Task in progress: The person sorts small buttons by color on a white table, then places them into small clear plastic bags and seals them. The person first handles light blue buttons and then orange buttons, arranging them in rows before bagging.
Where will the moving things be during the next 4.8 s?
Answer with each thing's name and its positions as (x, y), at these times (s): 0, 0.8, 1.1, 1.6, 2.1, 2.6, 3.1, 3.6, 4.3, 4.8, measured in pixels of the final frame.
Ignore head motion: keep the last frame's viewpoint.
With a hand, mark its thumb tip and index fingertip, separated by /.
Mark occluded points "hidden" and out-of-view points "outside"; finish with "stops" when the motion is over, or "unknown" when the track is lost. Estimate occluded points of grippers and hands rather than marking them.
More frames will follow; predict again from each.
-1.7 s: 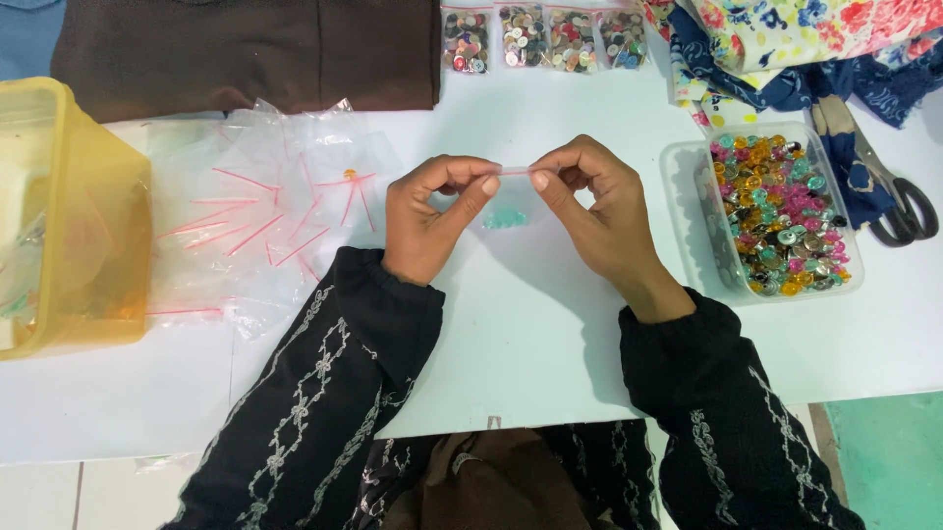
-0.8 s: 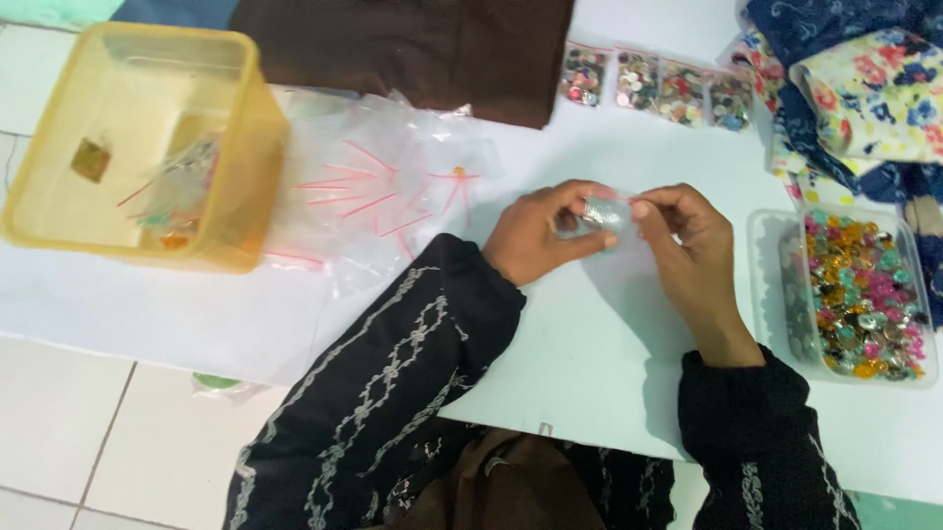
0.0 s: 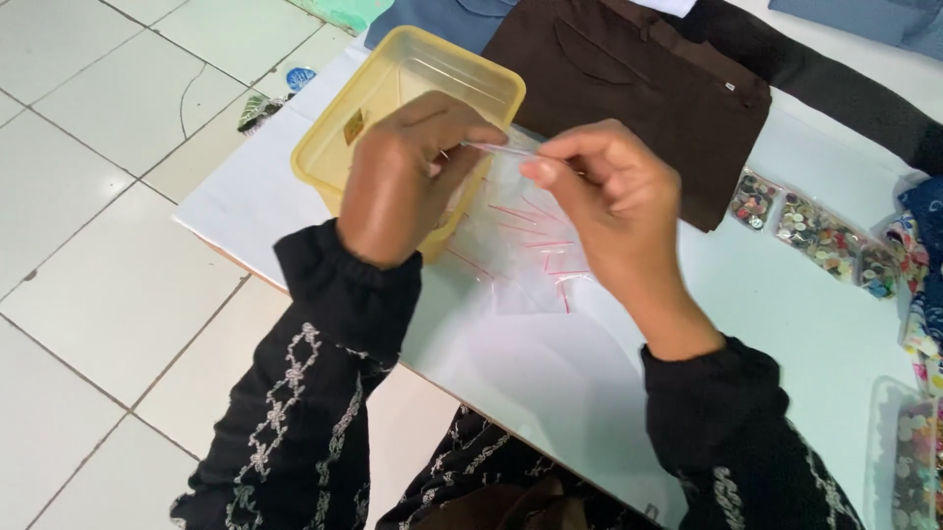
left hand: (477, 149)/(498, 143) (465, 196)/(482, 161) unknown
right hand: (537, 168)/(546, 163) (525, 308)/(544, 242) (753, 394)/(764, 348) outside outside outside outside outside outside outside

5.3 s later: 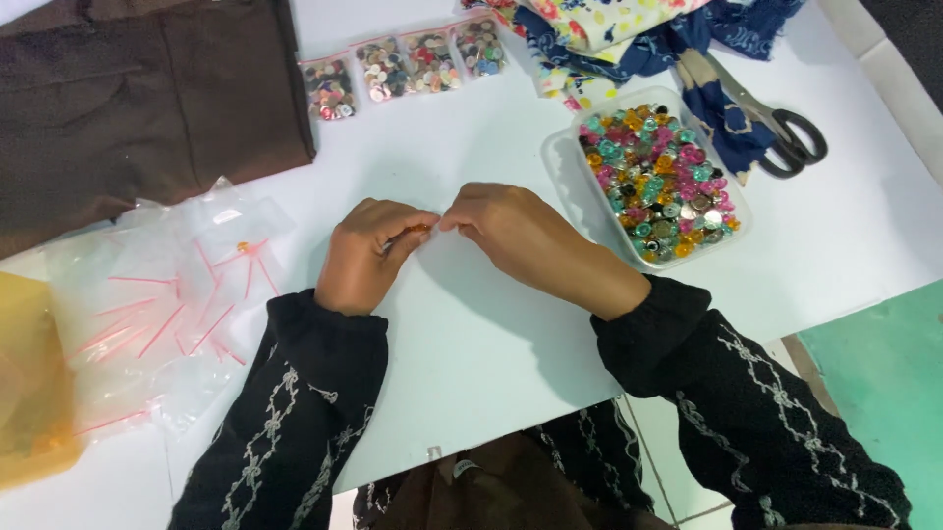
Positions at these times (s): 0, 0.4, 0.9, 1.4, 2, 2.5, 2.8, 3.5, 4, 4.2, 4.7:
small pink button: hidden (449, 222) (449, 226) (493, 217) hidden hidden hidden hidden hidden hidden hidden
left hand: (427, 231)/(438, 217) (423, 248)/(421, 206) (430, 249)/(427, 203) (455, 245)/(452, 194) (616, 175)/(635, 186) (636, 191)/(654, 177) (660, 173)/(679, 154) (569, 184)/(582, 158) (389, 235)/(395, 214) (394, 245)/(396, 209) (410, 260)/(404, 205)
right hand: (463, 232)/(451, 241) (459, 233)/(430, 212) (452, 233)/(431, 222) (491, 223)/(473, 211) (685, 158)/(664, 157) (685, 160)/(661, 162) (697, 168)/(681, 165) (679, 167)/(667, 153) (455, 220)/(434, 221) (439, 224)/(420, 210) (445, 248)/(427, 215)

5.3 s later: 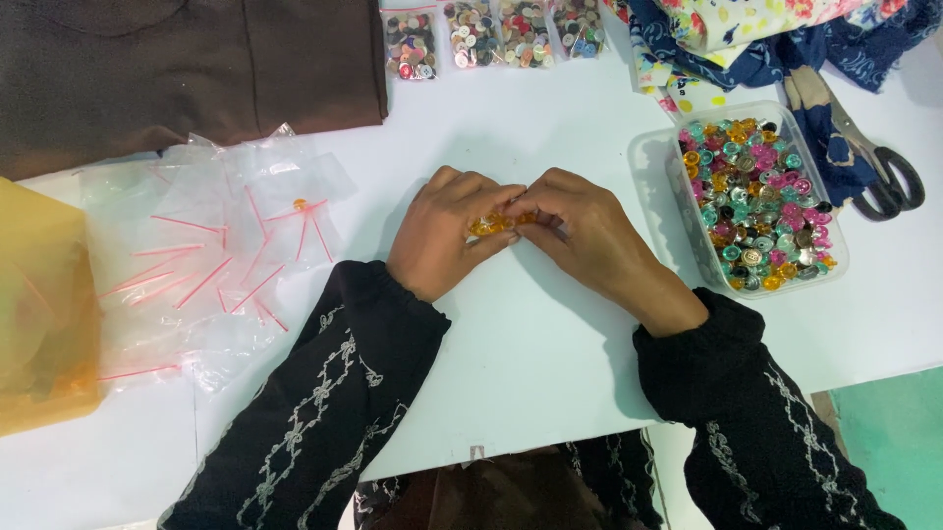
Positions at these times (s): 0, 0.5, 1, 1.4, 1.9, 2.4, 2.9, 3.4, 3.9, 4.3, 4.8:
bunch of orange buttons: (498, 222) (498, 219) (499, 222) (496, 222) (499, 223) (496, 223) (491, 222) (480, 222) (480, 222) (471, 223) (472, 222)
left hand: (511, 237)/(522, 190) (506, 235)/(514, 184) (507, 238)/(523, 192) (505, 237)/(520, 193) (503, 239)/(518, 191) (499, 236)/(515, 188) (495, 237)/(506, 188) (479, 242)/(485, 183) (479, 240)/(484, 184) (477, 240)/(484, 184) (471, 234)/(476, 202)
right hand: (521, 227)/(508, 213) (531, 226)/(525, 200) (526, 225)/(519, 206) (531, 226)/(526, 209) (537, 234)/(528, 210) (536, 236)/(524, 209) (530, 226)/(522, 204) (505, 233)/(501, 225) (512, 217)/(511, 211) (496, 229)/(491, 225) (494, 234)/(484, 220)

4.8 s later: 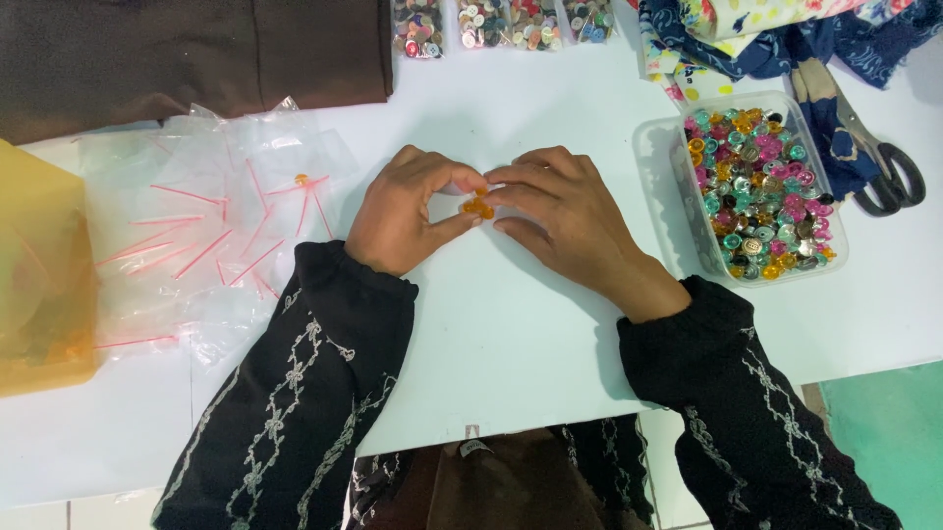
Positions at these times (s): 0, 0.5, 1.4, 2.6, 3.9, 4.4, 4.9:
bunch of orange buttons: (477, 205) (474, 207) (475, 204) (499, 198) stops
left hand: (476, 217)/(482, 184) (472, 210)/(473, 200) (454, 211)/(456, 179) (482, 222)/(487, 188) (496, 226)/(500, 180) (497, 236)/(501, 170) (495, 238)/(498, 176)
right hand: (499, 217)/(490, 202) (501, 219)/(489, 195) (506, 219)/(493, 190) (544, 204)/(529, 182) (530, 216)/(517, 184) (527, 224)/(525, 188) (536, 219)/(535, 207)

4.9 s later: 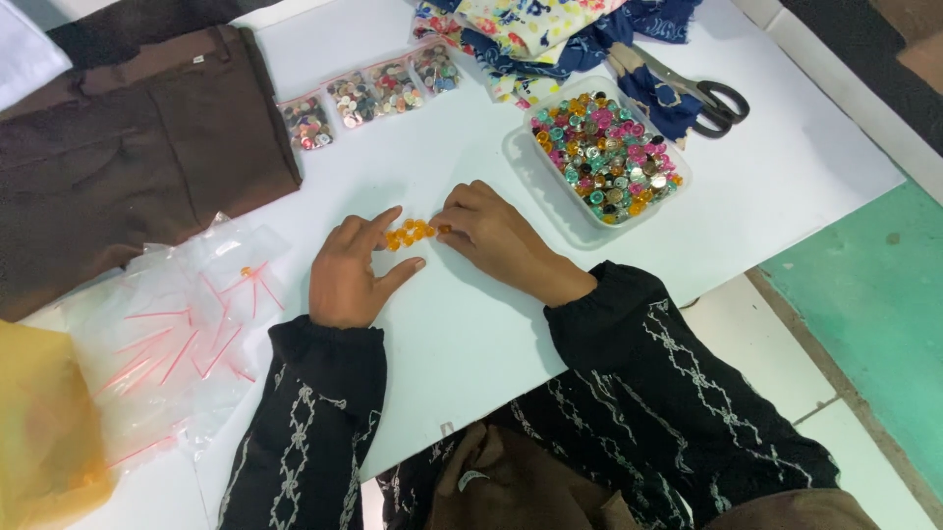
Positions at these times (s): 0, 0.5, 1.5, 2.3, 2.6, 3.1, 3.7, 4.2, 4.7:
small clear zip bag with red seal: hidden hidden hidden (228, 297) (227, 294) (323, 241) (319, 258) stops
left hand: (416, 261)/(398, 212) (484, 235)/(471, 174) (620, 201)/(585, 123) (176, 279)/(166, 234) (184, 266)/(171, 231) (335, 261)/(324, 238) (335, 263)/(321, 247) (333, 252)/(321, 252) (343, 259)/(325, 246)
right hand: (438, 234)/(435, 226) (492, 218)/(486, 210) (596, 144)/(600, 102) (247, 286)/(220, 277) (237, 276)/(224, 273) (336, 250)/(326, 222) (353, 243)/(354, 220) (341, 251)/(335, 243) (341, 248)/(337, 252)

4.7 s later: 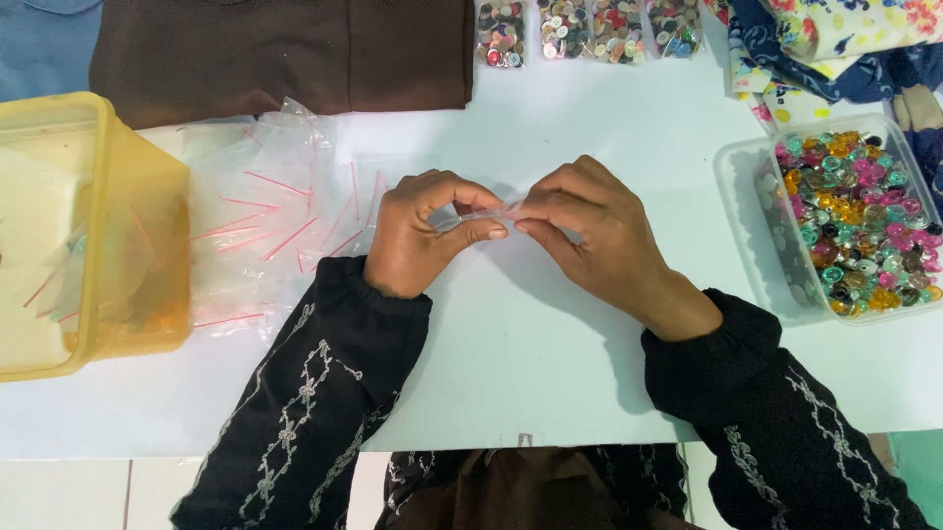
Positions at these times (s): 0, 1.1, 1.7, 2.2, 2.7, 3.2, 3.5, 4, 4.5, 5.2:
bunch of orange buttons: (566, 215) (566, 215) hidden hidden (563, 149) (528, 177) (530, 187) (506, 249) (498, 247) (496, 245)
small clear zip bag with red seal: (489, 216) (482, 201) (514, 182) (508, 201) (516, 205) (516, 206) (514, 202) (518, 206) (511, 198) (509, 197)
left hand: (509, 226)/(498, 204) (516, 229)/(502, 170) (544, 201)/(521, 142) (540, 218)/(518, 159) (545, 227)/(527, 169) (549, 229)/(528, 168) (555, 233)/(531, 169) (551, 227)/(532, 170) (547, 223)/(523, 163) (541, 220)/(516, 161)
right hand: (519, 216)/(514, 220) (540, 225)/(521, 180) (532, 230)/(516, 194) (554, 220)/(538, 215) (546, 171)/(543, 146) (525, 181)/(523, 158) (530, 203)/(520, 175) (599, 334)/(594, 270) (527, 171)/(504, 135) (566, 199)/(553, 195)

